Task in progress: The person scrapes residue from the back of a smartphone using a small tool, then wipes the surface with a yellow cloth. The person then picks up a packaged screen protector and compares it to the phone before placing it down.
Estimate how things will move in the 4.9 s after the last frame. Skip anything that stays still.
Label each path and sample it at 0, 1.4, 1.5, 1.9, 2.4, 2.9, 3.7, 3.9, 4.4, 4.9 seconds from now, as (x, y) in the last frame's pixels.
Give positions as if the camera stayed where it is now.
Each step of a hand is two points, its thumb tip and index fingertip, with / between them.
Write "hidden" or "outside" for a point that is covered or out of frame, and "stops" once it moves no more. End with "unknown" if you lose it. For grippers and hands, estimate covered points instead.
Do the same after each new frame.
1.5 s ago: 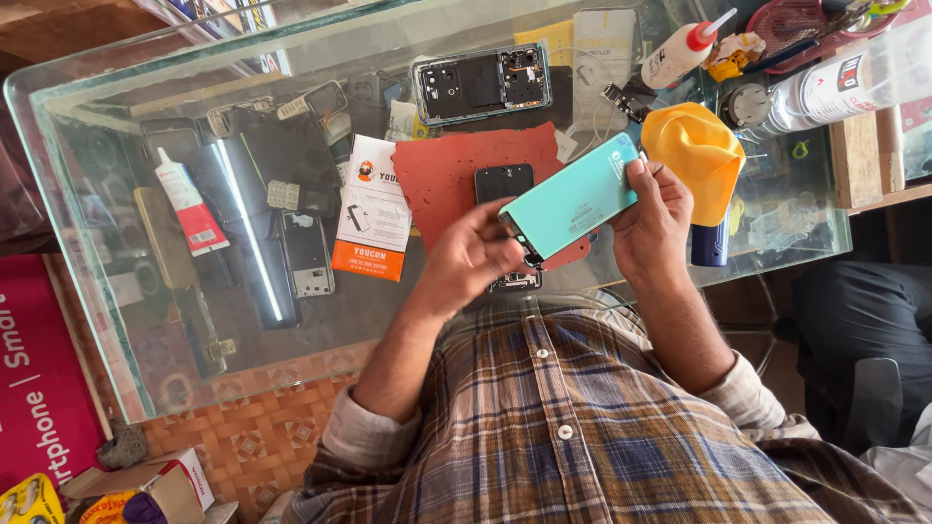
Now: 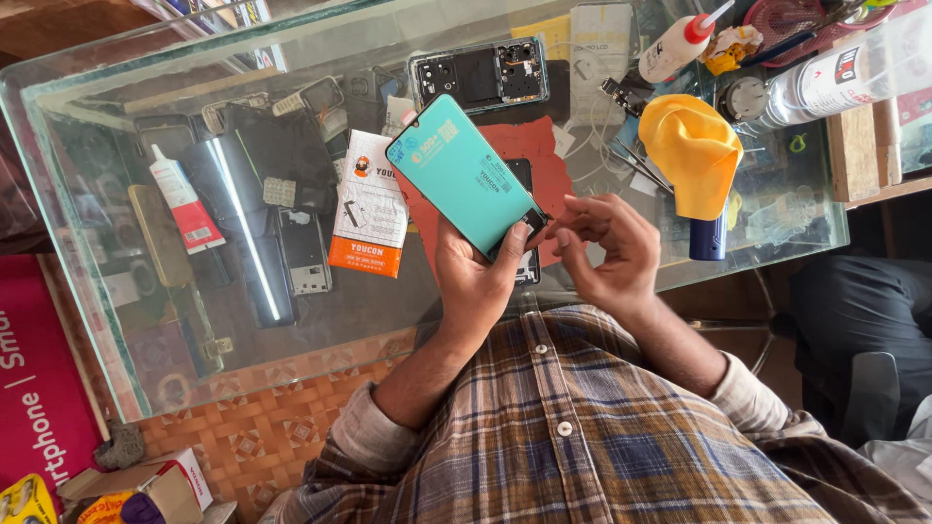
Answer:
replacement phone screen with teal back and black printed film: (463, 175) (591, 191) (592, 189) (633, 197) (620, 208) (621, 219) (608, 205) (604, 201) (586, 197) (572, 202)
opened smartphone body with exposed battery: (518, 218) (513, 226) (515, 226) (511, 205) (502, 204) (498, 203) (503, 201) (503, 198) (517, 200) (522, 201)
left hand: (519, 227)/(495, 202) (504, 227)/(488, 202) (514, 228)/(496, 204) (469, 204)/(507, 190) (470, 217)/(484, 172) (478, 227)/(471, 171) (496, 234)/(479, 171) (504, 232)/(482, 168) (525, 230)/(503, 171) (534, 232)/(511, 172)
right hand: (562, 229)/(568, 196) (621, 196)/(561, 173) (622, 195)/(563, 169) (612, 247)/(628, 169) (580, 262)/(626, 173) (576, 271)/(630, 179) (566, 264)/(618, 169) (566, 258)/(611, 166) (561, 252)/(595, 158) (559, 257)/(588, 162)

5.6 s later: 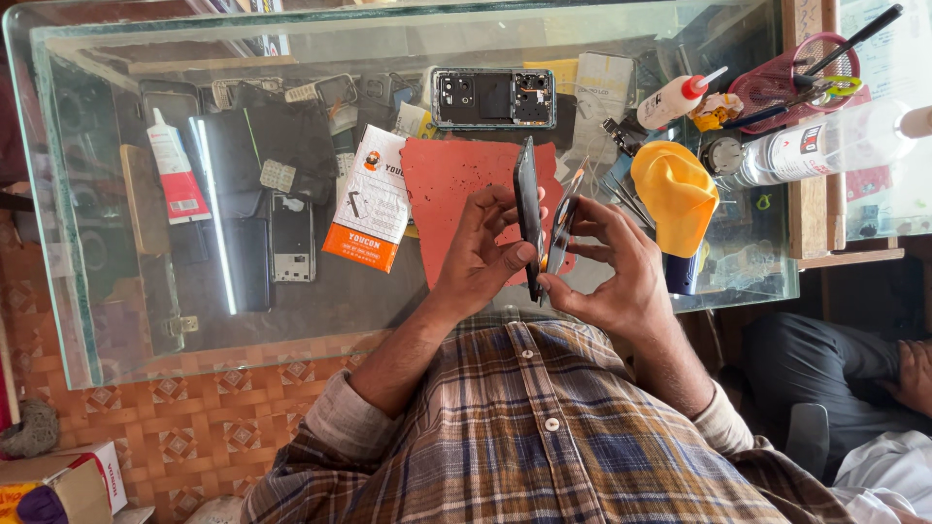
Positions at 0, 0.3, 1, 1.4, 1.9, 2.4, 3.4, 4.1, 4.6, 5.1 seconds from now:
replacement phone screen with teal back and black printed film: (561, 230) (556, 230) (551, 242) (531, 233) (504, 216) (511, 214) (509, 223) (504, 261) (512, 257) (521, 256)
opened smartphone body with exposed battery: (529, 218) (530, 218) (538, 243) (524, 237) (501, 222) (508, 221) (506, 230) (495, 267) stops
left hand: (530, 251)/(516, 196) (532, 252)/(518, 197) (542, 275)/(545, 194) (530, 242)/(531, 199) (488, 205)/(502, 210) (495, 202)/(509, 225) (506, 222)/(509, 202) (492, 290)/(531, 184) (497, 288)/(529, 182) (493, 281)/(531, 184)
right hand: (543, 278)/(576, 196) (541, 277)/(573, 194) (544, 288)/(555, 207) (541, 278)/(546, 227) (551, 266)/(570, 236) (562, 253)/(575, 229) (561, 268)/(574, 251) (532, 356)/(531, 327) (542, 339)/(541, 333) (547, 334)/(542, 331)

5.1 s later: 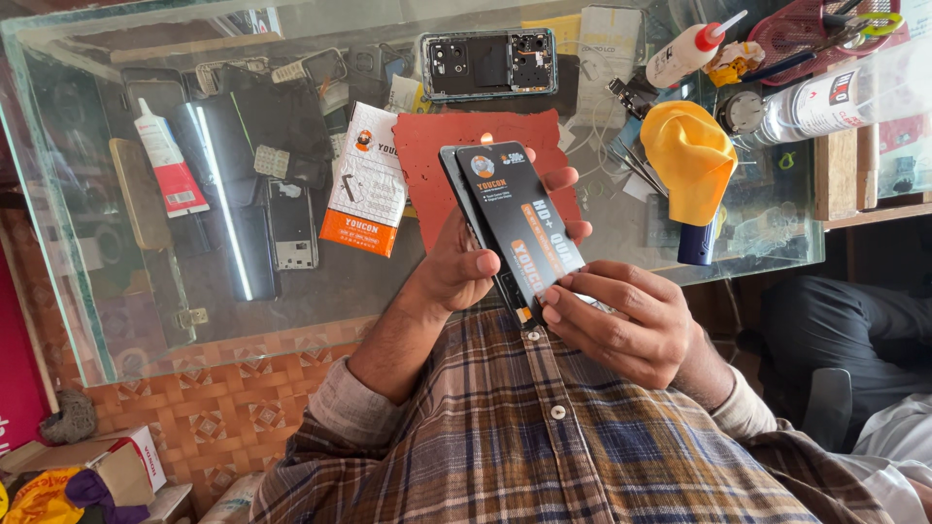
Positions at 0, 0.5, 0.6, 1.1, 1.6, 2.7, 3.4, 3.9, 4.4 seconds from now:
replacement phone screen with teal back and black printed film: (521, 229) (529, 228) (530, 228) (535, 228) (524, 225) (514, 162) (539, 157) (549, 149) (572, 154)
opened smartphone body with exposed battery: (494, 240) (495, 238) (497, 238) (500, 235) (495, 235) (497, 178) (489, 166) (495, 155) (513, 158)
left hand: (491, 258)/(530, 150) (494, 252)/(546, 166) (494, 251)/(547, 164) (492, 240)/(552, 170) (504, 249)/(543, 162) (509, 205)/(513, 129) (493, 191)/(501, 122) (475, 153)/(512, 137) (500, 167)/(533, 154)
right hand: (554, 310)/(547, 307) (563, 306)/(548, 303) (562, 308)/(548, 303) (563, 309)/(548, 303) (556, 302)/(547, 301) (520, 236)/(540, 155) (543, 197)/(548, 151) (539, 206)/(568, 149) (555, 216)/(582, 156)

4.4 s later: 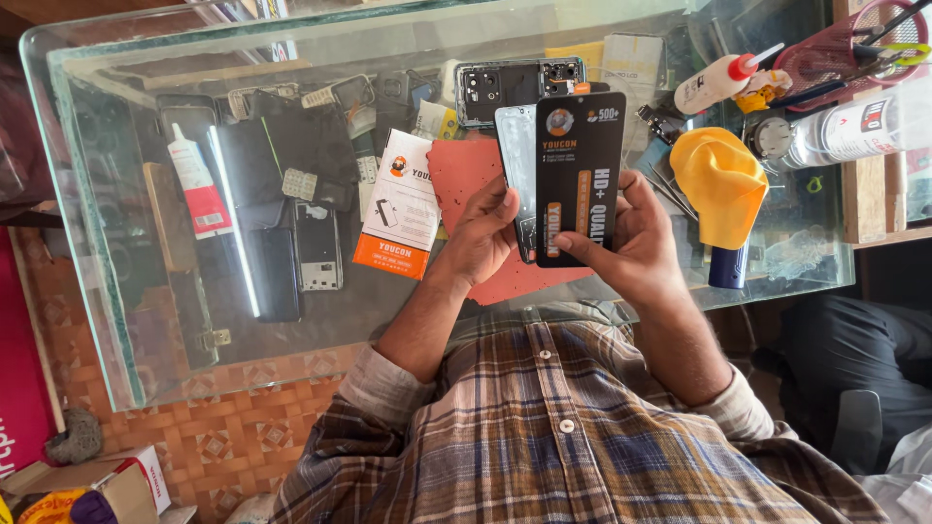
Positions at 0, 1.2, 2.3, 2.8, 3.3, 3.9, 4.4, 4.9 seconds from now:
replacement phone screen with teal back and black printed film: (578, 179) (573, 189) (582, 174) (582, 174) (587, 176) (587, 175) (595, 170) hidden
opened smartphone body with exposed battery: (520, 182) (530, 189) (537, 183) stops
left hand: (508, 190)/(540, 178) (529, 204)/(552, 172) (534, 199)/(557, 178) (533, 201)/(557, 176) (535, 204)/(548, 162) (534, 208)/(537, 152) (564, 204)/(528, 154) (602, 197)/(503, 142)
right hand: (562, 238)/(587, 181) (572, 249)/(594, 198) (569, 234)/(593, 177) (572, 226)/(587, 178) (575, 231)/(592, 178) (571, 228)/(590, 177) (595, 223)/(583, 167) (607, 232)/(593, 179)

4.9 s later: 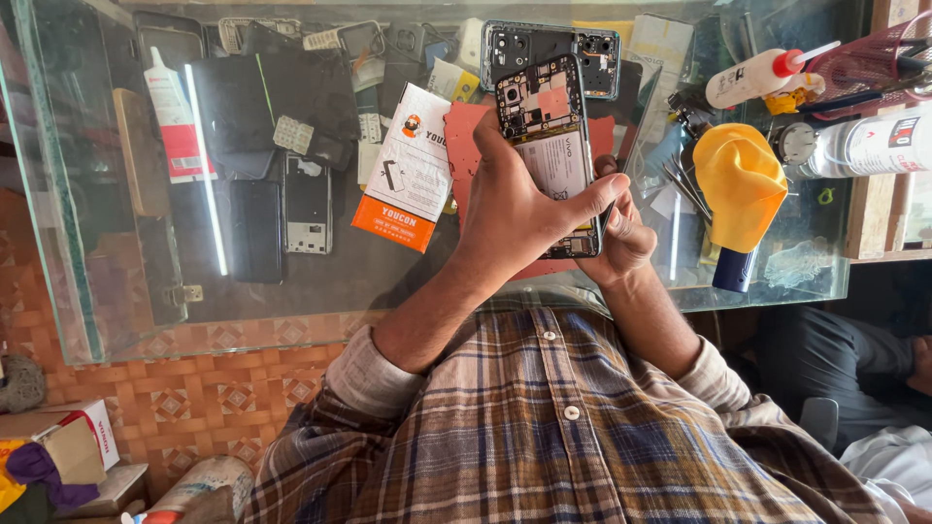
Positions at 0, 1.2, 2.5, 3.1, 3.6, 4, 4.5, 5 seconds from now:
replacement phone screen with teal back and black printed film: hidden (635, 130) (699, 166) (673, 158) (682, 152) (679, 165) (685, 154) (686, 161)
opened smartphone body with exposed battery: (553, 157) (560, 156) (541, 198) (547, 209) (550, 212) (556, 222) (550, 208) (551, 212)
left hand: (618, 182)/(520, 114) (626, 179)/(495, 79) (538, 185)/(533, 147) (564, 208)/(570, 212) (567, 216)/(570, 220) (566, 225)/(567, 226) (573, 228)/(576, 222) (581, 241)/(572, 227)
right hand: (613, 219)/(604, 164) (612, 224)/(573, 148) (617, 218)/(664, 175) (609, 208)/(667, 148) (596, 229)/(657, 151) (595, 244)/(645, 164) (599, 233)/(652, 164) (601, 232)/(656, 157)

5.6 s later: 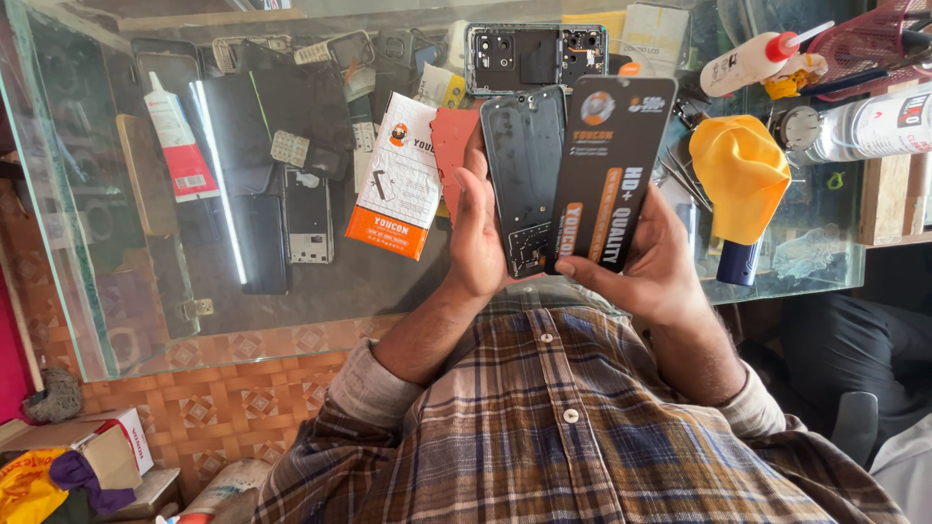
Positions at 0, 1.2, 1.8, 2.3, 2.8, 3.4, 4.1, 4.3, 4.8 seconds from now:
replacement phone screen with teal back and black printed film: (609, 175) (574, 182) (563, 180) (547, 170) (545, 167) hidden hidden hidden hidden
opened smartphone body with exposed battery: (527, 182) (521, 182) (553, 186) (540, 176) (539, 174) (557, 158) (548, 161) (558, 181) (598, 244)
left hand: (456, 168)/(497, 106) (471, 175)/(509, 109) (555, 176)/(536, 126) (549, 183)/(530, 127) (557, 186)/(532, 118) (521, 156)/(493, 121) (520, 171)/(483, 143) (463, 184)/(496, 159) (572, 207)/(614, 240)
right hand: (567, 263)/(589, 178) (550, 267)/(563, 191) (550, 247)/(602, 167) (546, 254)/(583, 166) (546, 247)/(564, 187) (591, 201)/(598, 170) (610, 190)/(603, 163) (634, 177)/(639, 153) (623, 226)/(613, 188)

